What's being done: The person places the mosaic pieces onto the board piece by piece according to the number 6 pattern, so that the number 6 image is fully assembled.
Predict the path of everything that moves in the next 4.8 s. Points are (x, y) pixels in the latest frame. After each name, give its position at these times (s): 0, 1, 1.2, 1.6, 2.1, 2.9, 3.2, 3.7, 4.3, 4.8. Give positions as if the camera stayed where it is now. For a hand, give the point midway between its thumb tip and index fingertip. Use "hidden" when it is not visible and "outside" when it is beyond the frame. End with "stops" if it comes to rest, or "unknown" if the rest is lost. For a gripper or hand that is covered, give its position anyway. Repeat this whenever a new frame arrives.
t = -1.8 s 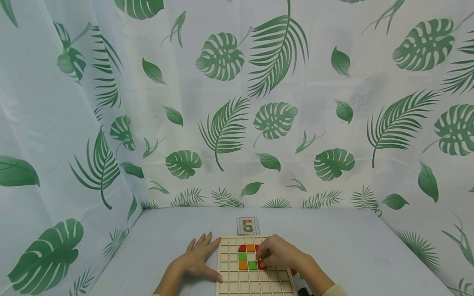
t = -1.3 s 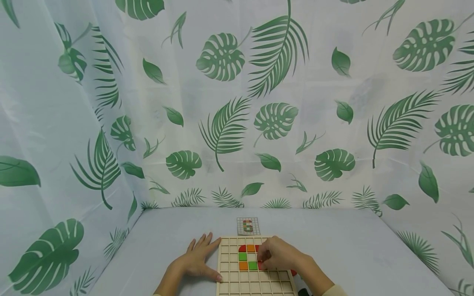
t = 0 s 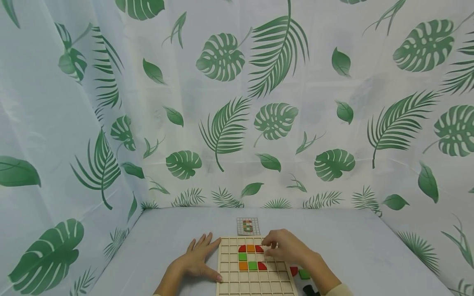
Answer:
green square mosaic piece: hidden (294, 257) (294, 257) (294, 257) (293, 256) (289, 254) (289, 253) (288, 249) (273, 241) (262, 244)
right hand: (270, 249) (288, 247) (290, 248) (294, 253) (299, 256) (296, 256) (295, 255) (295, 250) (278, 244) (268, 245)

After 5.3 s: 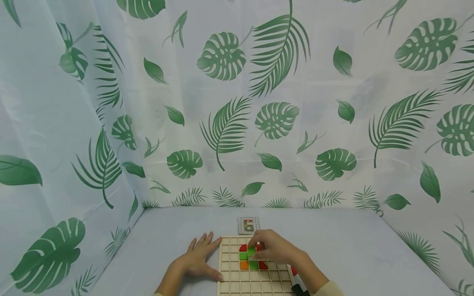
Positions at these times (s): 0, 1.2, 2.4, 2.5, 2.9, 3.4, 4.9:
green square mosaic piece: (252, 252) (247, 266) (247, 275) stops
right hand: (257, 253) (253, 267) (254, 277) (253, 277) (253, 277) (252, 278) (261, 246)

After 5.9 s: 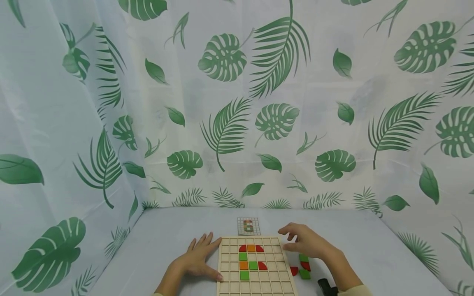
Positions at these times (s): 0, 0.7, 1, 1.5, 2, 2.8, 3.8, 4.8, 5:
green square mosaic piece: (304, 258) (304, 258) (303, 256) (303, 257) (299, 256) (283, 244) (268, 252) (264, 267) (265, 270)
right hand: (288, 240) (302, 249) (309, 255) (311, 256) (307, 256) (289, 244) (273, 251) (271, 268) (271, 271)

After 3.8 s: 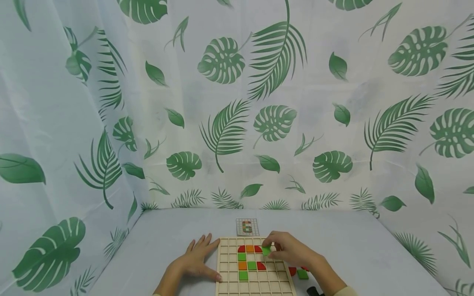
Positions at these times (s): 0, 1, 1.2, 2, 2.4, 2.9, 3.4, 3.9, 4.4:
green square mosaic piece: (267, 252) (263, 267) (264, 270) (262, 274) stops
right hand: (271, 251) (269, 268) (269, 271) (269, 275) (269, 276) (269, 276) (273, 258) (285, 252) (300, 254)

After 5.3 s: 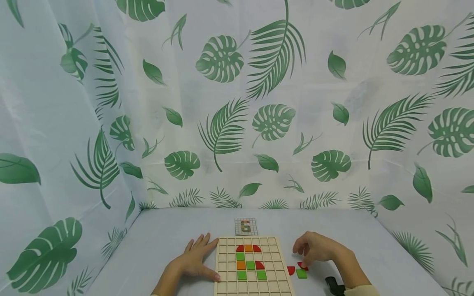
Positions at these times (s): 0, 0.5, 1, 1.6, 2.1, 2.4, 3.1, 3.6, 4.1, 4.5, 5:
red quarter-circle mosaic piece: (303, 266) (303, 265) (302, 263) (300, 260) (295, 256) (290, 248) (272, 243) (263, 248) (253, 256) (247, 265) (244, 280)
right hand: (307, 259) (310, 262) (312, 263) (310, 261) (304, 257) (297, 249) (278, 244) (268, 248) (258, 256) (253, 265) (249, 277)

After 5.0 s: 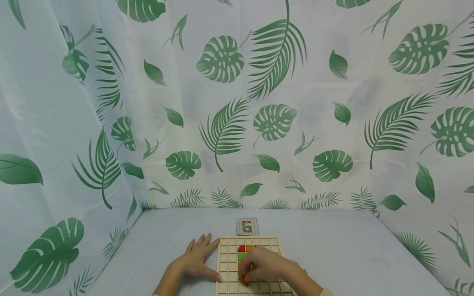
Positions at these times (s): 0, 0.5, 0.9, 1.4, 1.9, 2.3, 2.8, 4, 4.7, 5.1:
right hand: (250, 278) (250, 281) (250, 282) (248, 286) (249, 288) (252, 287) (256, 272) (286, 251) (302, 259) (307, 267)

